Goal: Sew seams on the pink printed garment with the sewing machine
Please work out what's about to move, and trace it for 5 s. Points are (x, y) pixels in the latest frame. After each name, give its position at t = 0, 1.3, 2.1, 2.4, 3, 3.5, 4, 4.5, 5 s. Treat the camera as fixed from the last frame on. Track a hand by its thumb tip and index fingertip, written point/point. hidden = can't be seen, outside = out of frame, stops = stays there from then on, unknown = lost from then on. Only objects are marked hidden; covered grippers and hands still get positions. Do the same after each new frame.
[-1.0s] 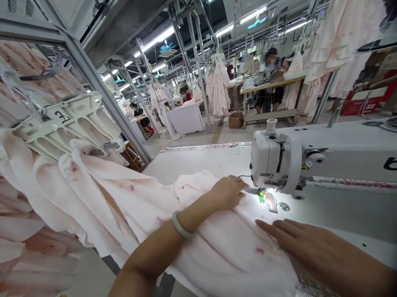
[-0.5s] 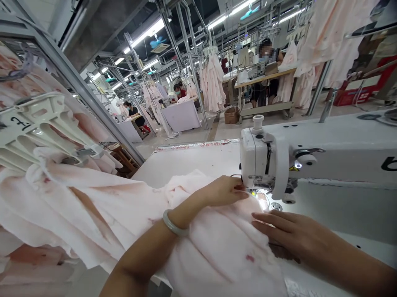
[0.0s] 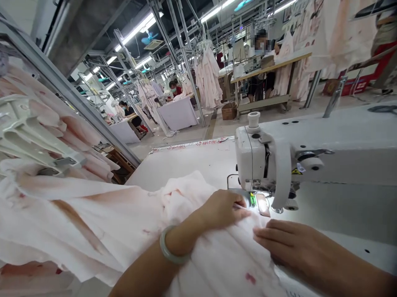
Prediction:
pink printed garment: (163, 210) (166, 214) (168, 221) (168, 218) (168, 215) (169, 216) (168, 214) stops
left hand: (249, 213)/(245, 214) (242, 199)/(241, 203) (258, 264)/(257, 240) (233, 225)/(245, 226) (247, 234)/(260, 233) (255, 248)/(259, 224) (242, 212)/(240, 210) (241, 226)/(250, 229) (250, 228)/(249, 233)
right hand: (273, 239)/(254, 241) (271, 224)/(257, 219) (280, 279)/(283, 284) outside (278, 271)/(273, 285) (276, 266)/(258, 268) (273, 259)/(263, 251) (266, 246)/(248, 239) (279, 264)/(264, 261)

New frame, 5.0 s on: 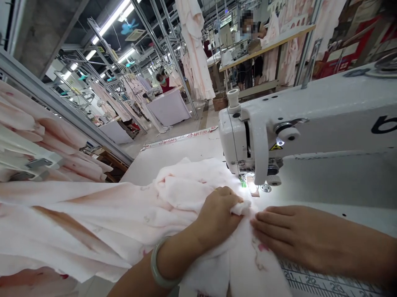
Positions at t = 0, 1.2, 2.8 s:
left hand: (241, 209)/(240, 214) (240, 210)/(250, 209) (239, 196)/(243, 197)
right hand: (267, 237)/(254, 237) (262, 225)/(253, 237) (261, 197)/(249, 189)

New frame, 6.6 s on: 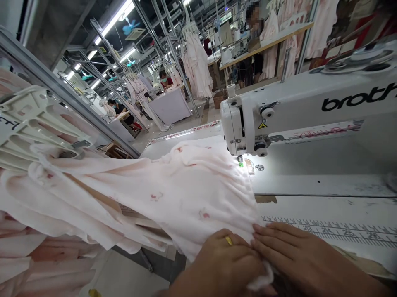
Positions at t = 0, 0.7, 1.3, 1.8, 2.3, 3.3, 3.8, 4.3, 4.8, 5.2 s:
pink printed garment: (174, 190) (178, 182) (182, 180) (180, 182) (180, 178) (182, 178) (181, 174) (179, 172) (178, 172) (175, 171)
left hand: (267, 277)/(260, 273) (234, 187)/(241, 191) (246, 177)/(248, 180) (241, 183)/(250, 175) (237, 183)/(246, 179) (245, 186)/(249, 180) (238, 183)/(245, 179) (234, 179)/(239, 180) (251, 189)/(243, 179) (233, 177)/(228, 183)
right hand: (271, 244)/(252, 250) (263, 245)/(262, 258) unknown

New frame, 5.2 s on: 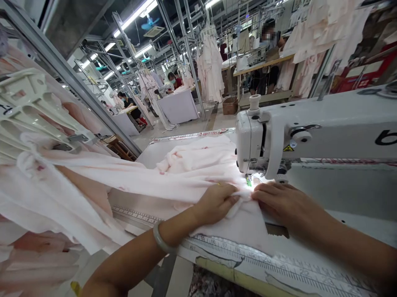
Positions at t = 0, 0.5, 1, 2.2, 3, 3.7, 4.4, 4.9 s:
left hand: (238, 196)/(232, 202) (246, 187)/(240, 194) (240, 202)/(245, 203) (246, 203)/(252, 203) (242, 199)/(250, 201) (228, 190)/(234, 192) (238, 200)/(244, 198) (238, 194)/(244, 190)
right hand: (260, 197)/(251, 203) (263, 206)/(255, 211) (265, 212)/(261, 220) (264, 214)/(267, 226) (264, 200)/(251, 198) unknown

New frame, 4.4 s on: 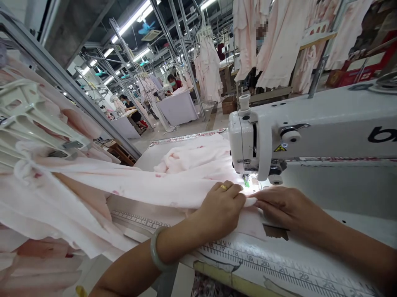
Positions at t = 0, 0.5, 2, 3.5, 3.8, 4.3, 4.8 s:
left hand: (235, 201)/(242, 200) (235, 195)/(242, 191) (242, 203)/(240, 210) (245, 203)/(242, 208) (246, 205)/(248, 208) (241, 202)/(247, 198) (232, 197)/(242, 190)
right hand: (255, 196)/(245, 201) (258, 204)/(248, 202) (261, 216)/(257, 221) (259, 216)/(253, 220) (261, 208)/(255, 211) (261, 204)/(250, 201) (260, 204)/(251, 190)

